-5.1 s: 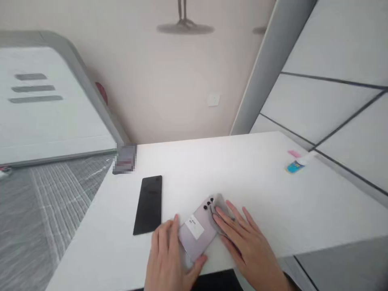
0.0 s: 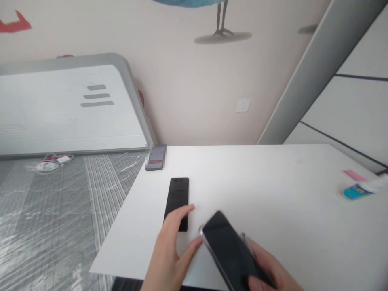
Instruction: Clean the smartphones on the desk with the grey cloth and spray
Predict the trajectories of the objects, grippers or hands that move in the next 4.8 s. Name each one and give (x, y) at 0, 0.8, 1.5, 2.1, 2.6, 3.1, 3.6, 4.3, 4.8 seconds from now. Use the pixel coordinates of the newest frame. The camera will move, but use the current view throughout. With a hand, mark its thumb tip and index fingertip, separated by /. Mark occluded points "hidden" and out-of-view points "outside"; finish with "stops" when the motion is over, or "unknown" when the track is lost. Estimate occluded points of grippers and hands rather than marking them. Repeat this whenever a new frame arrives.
grey cleaning cloth: hidden (238, 209) (216, 221) (259, 242) (267, 277) (257, 276) (291, 209) (262, 222) (262, 225)
left hand: (199, 236)/(197, 212) (206, 255)/(209, 221) (201, 246)/(192, 202) (235, 287)/(230, 237) (241, 259)/(248, 247) (234, 260)/(241, 259) (249, 198)/(257, 200) (243, 239)/(241, 203) (219, 229)/(226, 201)

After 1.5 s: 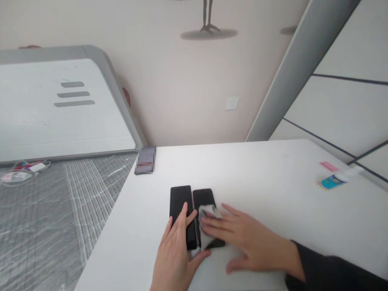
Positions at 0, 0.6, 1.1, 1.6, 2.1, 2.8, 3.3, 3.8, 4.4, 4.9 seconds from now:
grey cleaning cloth: (210, 224) (252, 242) (261, 278) (253, 279) (281, 209) (254, 220) stops
small white spray bottle with blue label: (338, 179) (338, 179) (338, 179) (338, 179) (338, 179) (338, 179) (335, 182) (303, 224) (280, 221) (343, 185)
left hand: (197, 249)/(185, 206) (231, 289)/(225, 240) (236, 262)/(242, 248) (229, 263)/(237, 262) (241, 201)/(249, 202) (237, 238)/(233, 203) (213, 231)/(219, 202) (177, 234)/(181, 211) (180, 234)/(182, 211) (176, 234)/(181, 215)
right hand: (216, 274)/(195, 226) (256, 230)/(238, 232) (279, 269)/(260, 288) (296, 258)/(277, 265) (317, 195)/(304, 188) (267, 227)/(259, 198) (338, 171)/(332, 168) (297, 215)/(281, 190) (267, 217)/(254, 207) (326, 183)/(330, 177)

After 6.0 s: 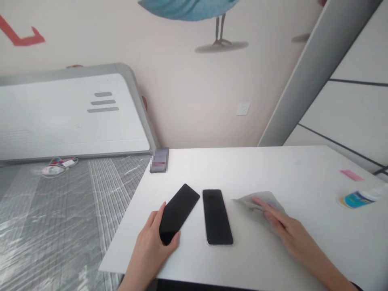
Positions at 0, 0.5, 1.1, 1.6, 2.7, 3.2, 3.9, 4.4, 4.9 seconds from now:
white-backed smartphone with black screen: (178, 213) (222, 224) (228, 215) (229, 213) (222, 225) (219, 231) (222, 226) stops
grey cleaning cloth: (261, 206) (244, 215) (221, 228) (220, 225) (234, 212) (234, 218) (233, 212) stops
left hand: (171, 229)/(166, 203) (210, 246)/(209, 211) (209, 249)/(198, 203) stops

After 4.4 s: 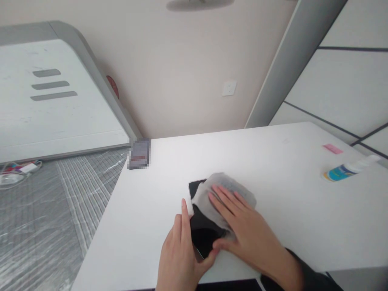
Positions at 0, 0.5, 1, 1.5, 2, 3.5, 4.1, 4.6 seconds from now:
white-backed smartphone with black screen: (210, 230) (210, 229) (209, 229) (206, 240) (222, 201) stops
grey cleaning cloth: (224, 204) (221, 203) (220, 204) (215, 215) (211, 222) stops
right hand: (201, 258)/(198, 210) (201, 256)/(194, 213) (202, 250)/(194, 215) (202, 250)/(193, 218) (202, 253)/(191, 222) (205, 260)/(195, 219) (206, 256)/(194, 224) (202, 256)/(194, 218)

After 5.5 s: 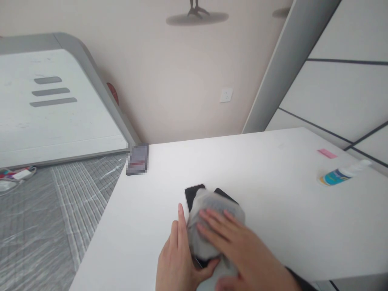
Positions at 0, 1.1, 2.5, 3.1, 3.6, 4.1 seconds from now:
white-backed smartphone with black screen: (224, 197) (208, 234) (221, 206) (222, 205) (223, 205) (223, 201)
grey cleaning cloth: (216, 226) (222, 208) (211, 231) (211, 231) (213, 235) (214, 230)
right hand: (205, 269)/(194, 229) (204, 261)/(198, 217) (204, 260)/(196, 227) (203, 264)/(190, 234) (213, 287)/(195, 240) (206, 269)/(192, 229)

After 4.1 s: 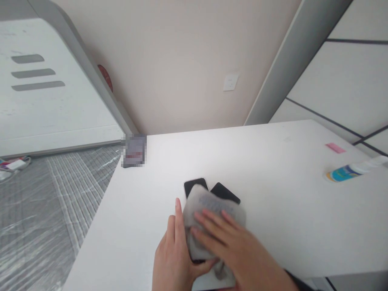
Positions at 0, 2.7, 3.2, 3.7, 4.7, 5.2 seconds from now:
white-backed smartphone with black screen: (224, 196) hidden hidden hidden (234, 238) (256, 193)
grey cleaning cloth: (213, 224) hidden hidden (251, 215) (251, 221) (245, 226)

